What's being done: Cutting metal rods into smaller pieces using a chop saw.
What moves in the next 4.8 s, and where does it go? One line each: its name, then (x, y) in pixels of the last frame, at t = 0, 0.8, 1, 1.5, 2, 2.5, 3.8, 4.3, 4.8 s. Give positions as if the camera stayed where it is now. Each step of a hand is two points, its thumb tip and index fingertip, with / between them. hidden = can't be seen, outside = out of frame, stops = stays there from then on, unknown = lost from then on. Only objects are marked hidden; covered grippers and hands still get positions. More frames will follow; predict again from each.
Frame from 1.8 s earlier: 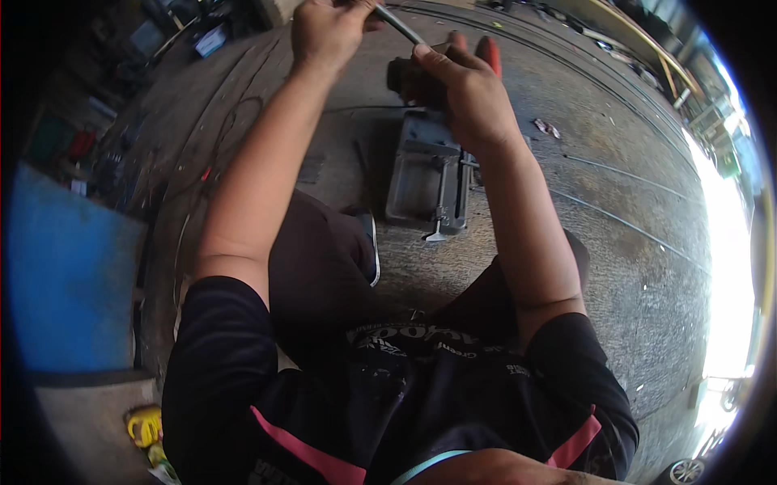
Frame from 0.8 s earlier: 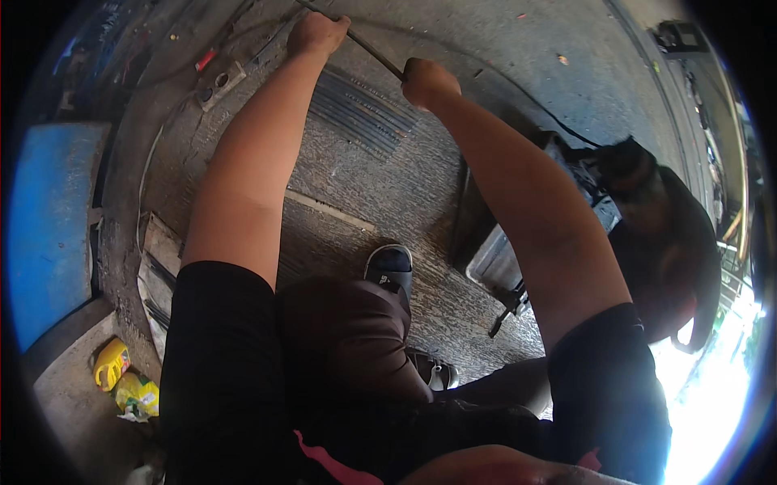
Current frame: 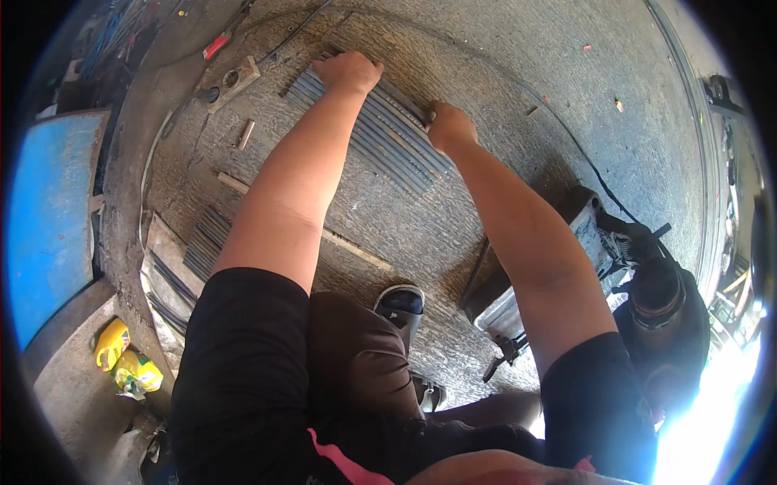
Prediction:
short cut metal rod: (475, 272) (475, 272) (475, 272) (475, 272) (492, 241) (483, 251) (612, 349) (564, 365) (556, 292)
left hand: (378, 66)/(352, 68) (377, 72)/(352, 65) (372, 70)/(349, 63) (424, 87)/(402, 83) (417, 122)/(422, 110) (415, 129)/(419, 112) (649, 241)/(631, 207) (575, 288)/(565, 273) (540, 236)/(531, 221)
right hand: (440, 123)/(434, 114) (442, 129)/(437, 116) (437, 128)/(435, 117) (477, 142)/(485, 147) (475, 239)/(496, 244) (477, 246)/(482, 243) (554, 346)/(562, 317) (547, 313)/(568, 299) (538, 299)/(531, 301)

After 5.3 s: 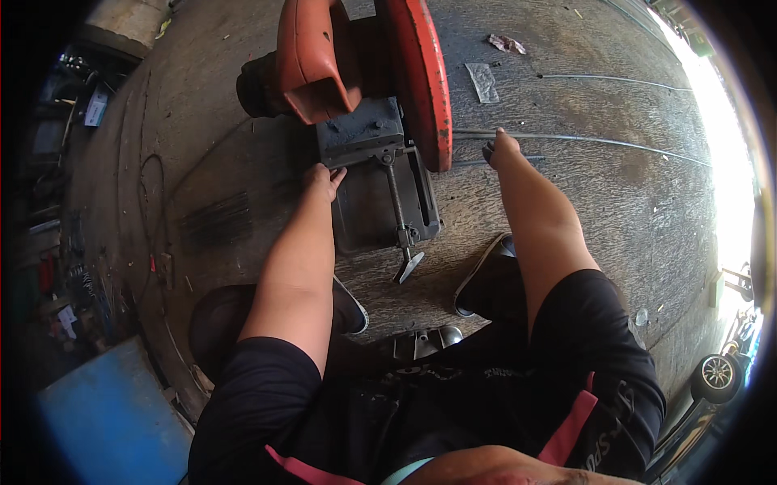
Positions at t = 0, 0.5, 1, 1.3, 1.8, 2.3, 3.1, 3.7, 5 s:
long steel rod: (589, 139) (590, 140) (590, 142) (578, 140) (576, 138) (551, 136) (547, 137) (559, 138) (559, 138)
left hand: (322, 164)/(327, 162) (327, 161)/(332, 171) (328, 160)/(335, 178) (324, 160)/(327, 180) (360, 177)/(348, 183) (346, 189)/(339, 195) (347, 191)/(336, 197) (345, 191)/(334, 197) (306, 166)/(316, 168)
right hand: (501, 128)/(497, 135) (491, 126)/(490, 132) (485, 149)/(494, 142) (463, 148)/(466, 147) (486, 127)/(482, 133) (445, 131)/(444, 142) (467, 130)/(467, 144) (477, 129)/(471, 140) (483, 134)/(473, 132)

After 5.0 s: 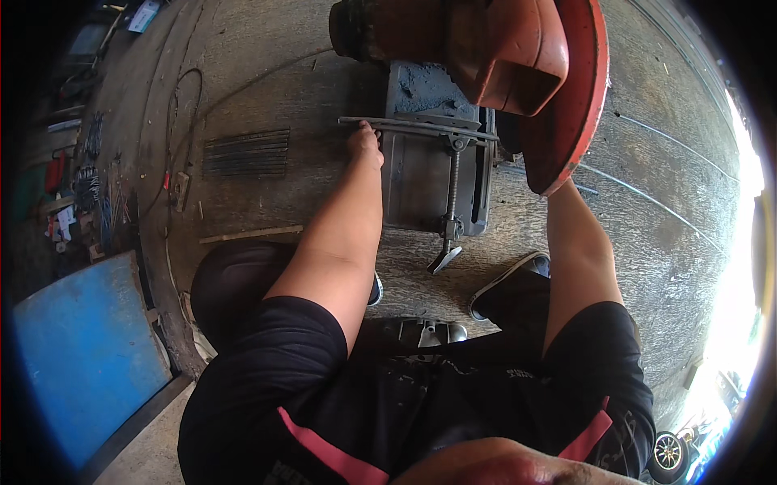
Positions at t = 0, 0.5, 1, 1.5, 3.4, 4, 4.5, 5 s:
long steel rod: (613, 178) (613, 179) (611, 178) (612, 179) (648, 210) stops
red chop saw head: (516, 61) (516, 61) (516, 61) (516, 61) (503, 57) (502, 58) stops
left hand: (362, 120)/(372, 125) (368, 119)/(372, 130) (361, 116)/(370, 124) (347, 118)/(357, 120) (350, 113)/(358, 110) (350, 113)/(357, 111) (342, 115)/(352, 114) (342, 112)/(353, 113)
right hand: (549, 148)/(539, 143) (540, 153)/(535, 149) (542, 145)/(535, 141) (541, 146)/(532, 142) (578, 34)/(562, 4) (563, 26)/outside (566, 28)/(568, 7) (556, 20)/outside

